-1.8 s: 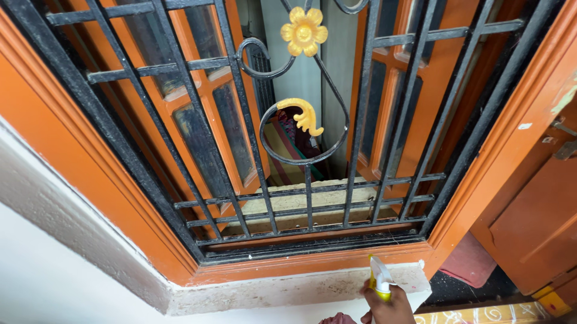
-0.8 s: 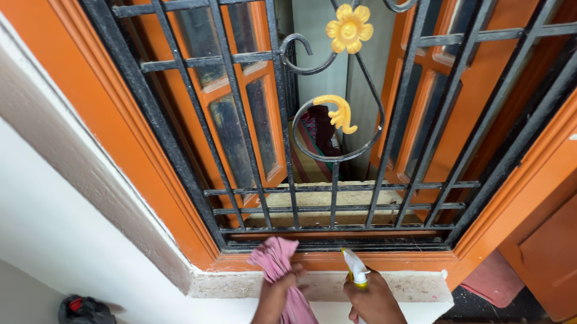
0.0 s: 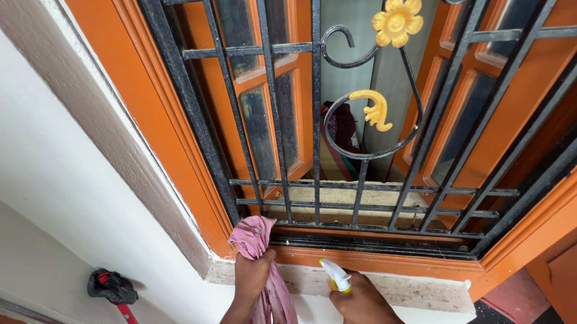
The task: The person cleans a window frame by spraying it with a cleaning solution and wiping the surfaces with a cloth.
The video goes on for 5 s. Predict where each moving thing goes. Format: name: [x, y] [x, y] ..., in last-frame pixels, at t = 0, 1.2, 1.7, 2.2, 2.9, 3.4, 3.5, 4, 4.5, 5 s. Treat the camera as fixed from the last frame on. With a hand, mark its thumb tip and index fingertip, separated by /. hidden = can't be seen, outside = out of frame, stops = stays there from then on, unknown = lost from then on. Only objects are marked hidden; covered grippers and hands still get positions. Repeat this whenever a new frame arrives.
white spray bottle with yellow nozzle: [343, 287] [294, 284] [285, 285] [310, 289] [356, 292] [391, 292] [396, 291] [422, 299] [460, 311] outside
pink cloth: [258, 252] [199, 266] [198, 263] [210, 260] [235, 259] [246, 255] [251, 255] [280, 251] [304, 250] [324, 248]
left hand: [272, 251]/[270, 246] [216, 261]/[214, 264] [215, 259]/[213, 261] [226, 257]/[223, 257] [252, 260]/[248, 258] [262, 260]/[258, 262] [268, 259]/[264, 261] [297, 257]/[290, 257] [320, 257]/[314, 256] [340, 258]/[334, 255]
right hand: [332, 295]/[331, 291] [283, 290]/[290, 288] [275, 292]/[284, 286] [301, 296]/[305, 293] [344, 296]/[347, 296] [378, 295]/[382, 297] [382, 295]/[385, 301] [408, 302]/[411, 304] [445, 310]/[451, 314] [483, 322]/outside

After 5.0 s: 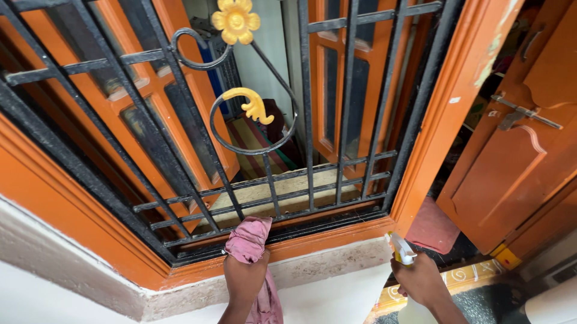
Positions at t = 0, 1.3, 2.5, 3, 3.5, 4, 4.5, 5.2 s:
white spray bottle with yellow nozzle: [406, 260] [418, 245] [289, 289] [230, 298] [196, 307] [178, 303] [167, 299] [190, 284]
pink cloth: [248, 247] [240, 250] [137, 296] [94, 308] [79, 317] outside outside [62, 319]
left hand: [265, 250]/[259, 249] [258, 253]/[252, 247] [160, 286]/[154, 286] [119, 298]/[114, 302] [105, 304]/[99, 303] [90, 307]/[85, 304] [85, 310]/[80, 305] [94, 301]/[88, 299]
right hand: [393, 262]/[400, 271] [405, 239]/[401, 237] [284, 297]/[284, 292] [226, 305]/[229, 296] [187, 317]/[191, 306] [166, 308]/[171, 302] [150, 302]/[147, 296] [174, 288]/[173, 282]

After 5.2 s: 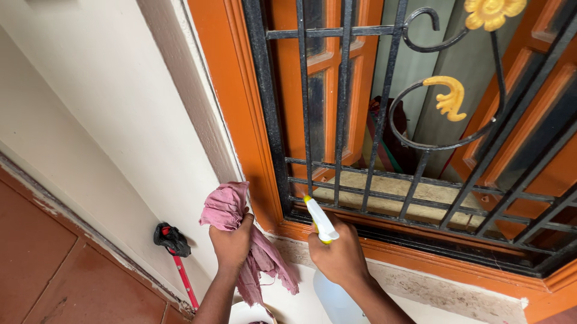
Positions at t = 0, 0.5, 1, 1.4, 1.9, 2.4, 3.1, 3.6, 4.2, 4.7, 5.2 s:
white spray bottle with yellow nozzle: [328, 239] [369, 252] [406, 268] [440, 285] [486, 301] outside outside outside outside [536, 304] [529, 308]
pink cloth: [227, 214] [255, 205] [292, 199] [314, 199] [327, 201] [347, 203] [352, 208] [360, 204] [368, 209] [368, 214] [350, 214]
left hand: [249, 213]/[244, 210] [276, 208]/[268, 200] [313, 205]/[305, 194] [334, 207]/[327, 198] [348, 210]/[343, 203] [368, 213]/[365, 205] [373, 219]/[367, 208] [381, 216]/[376, 201] [389, 224]/[383, 203] [388, 229]/[382, 211] [374, 227]/[370, 210]
right hand: [315, 235]/[314, 230] [358, 246]/[356, 236] [398, 258]/[397, 249] [434, 273]/[433, 267] [480, 290]/[477, 283] [533, 312]/[529, 309] outside outside outside [555, 282]/[568, 260] [517, 293]/outside

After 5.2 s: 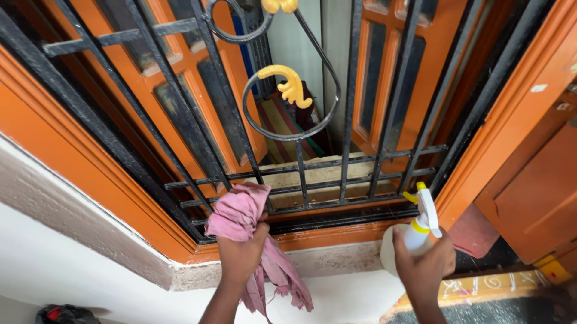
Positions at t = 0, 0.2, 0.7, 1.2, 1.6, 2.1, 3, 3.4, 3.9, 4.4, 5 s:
pink cloth: [239, 221] [248, 225] [247, 248] [282, 250] [268, 242] [265, 238] [279, 241] [256, 245] [310, 237] [287, 238] [226, 245]
left hand: [265, 224]/[257, 210] [273, 227]/[266, 217] [236, 222]/[233, 207] [240, 257]/[245, 259] [250, 241]/[249, 248] [278, 252]/[264, 266] [248, 252]/[262, 226] [234, 249]/[235, 228] [309, 263]/[295, 232] [266, 255]/[273, 236] [205, 265]/[215, 242]
right hand: [395, 232]/[435, 228] [360, 274]/[406, 256] [297, 310]/[292, 283] [338, 242]/[344, 228] [307, 249]/[308, 225] [301, 251]/[302, 222] [315, 249]/[309, 218] [285, 254]/[276, 227] [336, 245]/[332, 223] [312, 249]/[312, 223] [225, 260]/[247, 231]

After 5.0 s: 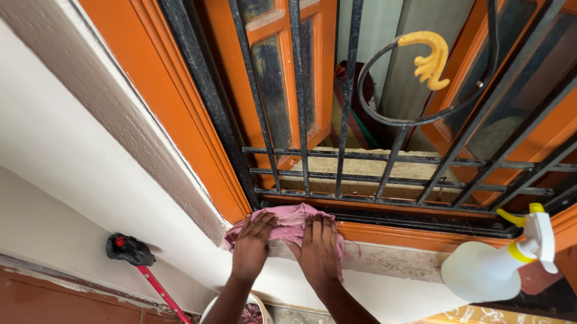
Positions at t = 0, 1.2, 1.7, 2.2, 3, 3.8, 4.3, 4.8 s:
pink cloth: [288, 225] [357, 231] [295, 226] [274, 225] [354, 234] [271, 227] [329, 232] [355, 234]
left hand: [263, 239]/[276, 219] [337, 240]/[347, 226] [273, 236]/[285, 220] [254, 236]/[264, 216] [336, 238]/[342, 227] [255, 233]/[261, 219] [311, 240]/[320, 223] [333, 241]/[343, 225]
right hand: [285, 240]/[312, 216] [381, 243]/[385, 221] [315, 238]/[312, 218] [294, 240]/[288, 216] [377, 248]/[370, 226] [291, 239]/[284, 219] [342, 251]/[342, 226] [371, 250]/[367, 227]

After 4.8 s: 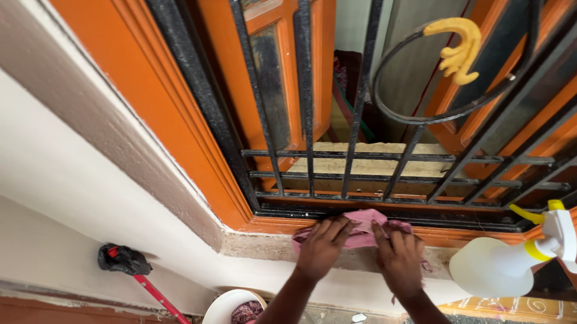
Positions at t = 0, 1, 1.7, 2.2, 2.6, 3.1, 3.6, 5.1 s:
pink cloth: [362, 230] [293, 229] [361, 231] [288, 230] [290, 231] [318, 232] [316, 224] [307, 221]
left hand: [339, 240]/[349, 222] [273, 241]/[282, 219] [343, 237]/[350, 223] [267, 238]/[277, 221] [264, 247]/[271, 222] [312, 243]/[311, 229] [290, 239]/[288, 219] [268, 218]/[263, 208]
right hand: [379, 246]/[374, 223] [313, 240]/[307, 224] [382, 246]/[375, 224] [308, 240]/[299, 223] [324, 253]/[318, 219] [315, 240]/[328, 217] [311, 233]/[322, 206] [323, 232]/[302, 201]

